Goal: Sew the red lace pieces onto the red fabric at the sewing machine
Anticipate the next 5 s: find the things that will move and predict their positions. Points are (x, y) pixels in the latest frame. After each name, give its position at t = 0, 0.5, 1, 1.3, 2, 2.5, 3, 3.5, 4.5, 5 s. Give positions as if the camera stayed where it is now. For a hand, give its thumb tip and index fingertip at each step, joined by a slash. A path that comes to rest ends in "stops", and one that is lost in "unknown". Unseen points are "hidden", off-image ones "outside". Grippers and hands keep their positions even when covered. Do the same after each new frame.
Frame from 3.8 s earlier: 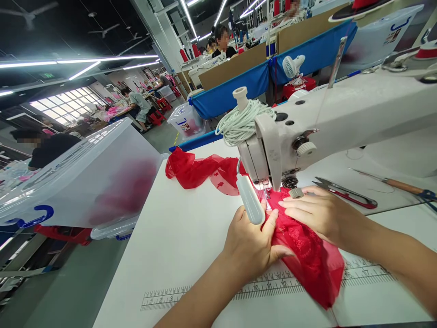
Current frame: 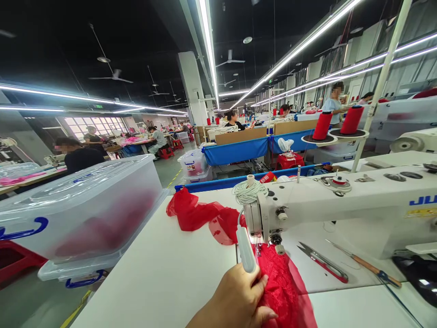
red lace and mesh fabric piece: (281, 287) (282, 289) (288, 300) (287, 300) (286, 301) (285, 300) (285, 299) (283, 296) (284, 291) (285, 291)
left hand: (280, 314)/(266, 280) outside/(268, 284) (283, 325)/(268, 279) (285, 325)/(268, 280) (282, 323)/(269, 278) (282, 325)/(267, 280) outside/(270, 277) (280, 319)/(269, 271) (279, 307)/(267, 271) (286, 323)/(268, 270)

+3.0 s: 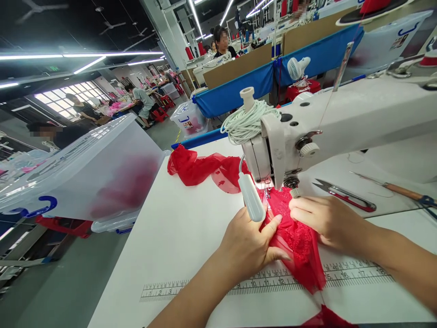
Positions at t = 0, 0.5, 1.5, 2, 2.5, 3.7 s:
red lace and mesh fabric piece: (296, 235) (293, 232) (295, 229) (296, 228) (292, 225) (288, 222)
left hand: (297, 263)/(279, 217) (291, 253)/(277, 211) (290, 245)/(275, 212) (297, 255)/(276, 211) (290, 244)/(273, 207) (266, 233)/(267, 244)
right hand: (309, 215)/(302, 227) (309, 210)/(297, 221) (300, 207)/(296, 219) (303, 205)/(295, 218) (309, 205)/(293, 216) (308, 222)/(286, 226)

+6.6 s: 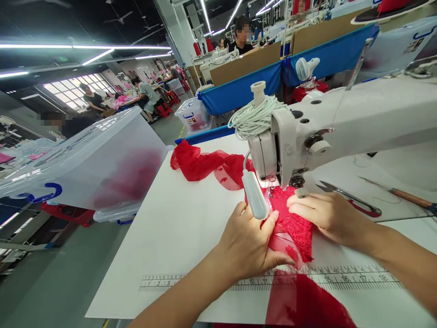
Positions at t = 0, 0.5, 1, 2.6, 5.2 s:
left hand: (300, 270)/(276, 213) (299, 268)/(277, 212) (295, 257)/(275, 208) (296, 249)/(276, 208) unknown

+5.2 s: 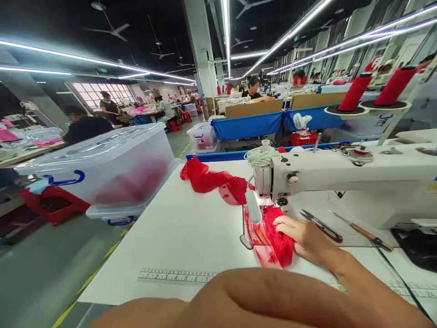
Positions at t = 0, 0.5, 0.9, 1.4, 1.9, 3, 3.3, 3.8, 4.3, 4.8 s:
red lace and mesh fabric piece: hidden hidden (272, 237) (274, 237) (272, 227) (274, 215) (275, 216) (276, 216) (278, 220) (276, 234)

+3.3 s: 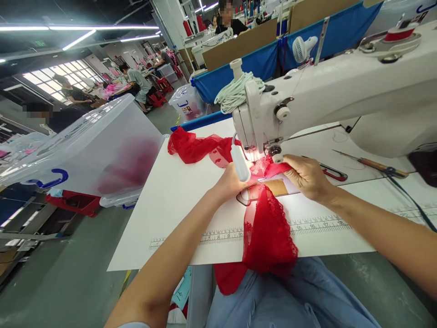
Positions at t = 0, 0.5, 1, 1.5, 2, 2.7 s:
red lace and mesh fabric piece: (268, 169) (269, 168) (272, 173) (271, 186) stops
left hand: (259, 181)/(241, 176) (255, 176)/(244, 177) (255, 177)/(255, 183) (256, 180)/(257, 191) (282, 213)/(264, 185) (280, 211)/(263, 184)
right hand: (280, 167)/(274, 169) (289, 163)/(279, 161) (290, 172)/(281, 170) (289, 176)/(280, 188) (286, 182)/(270, 186) (294, 187)/(277, 189)

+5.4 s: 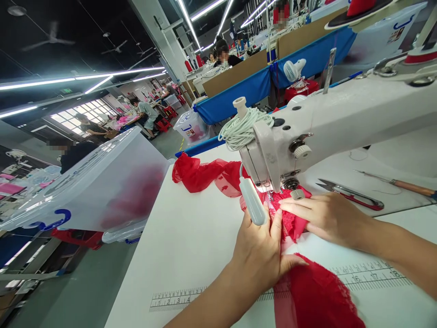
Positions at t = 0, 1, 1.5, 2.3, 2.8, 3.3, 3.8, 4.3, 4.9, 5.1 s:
red lace and mesh fabric piece: (288, 214) (283, 204) (284, 206) (290, 212) (288, 211) (285, 209) (285, 207) (283, 205) (282, 201) (281, 200)
left hand: (313, 260)/(281, 212) (273, 216)/(276, 218) (274, 215)/(273, 216) (328, 281)/(287, 239) (325, 277)/(286, 233) (322, 265)/(283, 226) (329, 278)/(283, 226) (318, 260)/(279, 215) (332, 278)/(285, 225) (331, 275)/(285, 224)

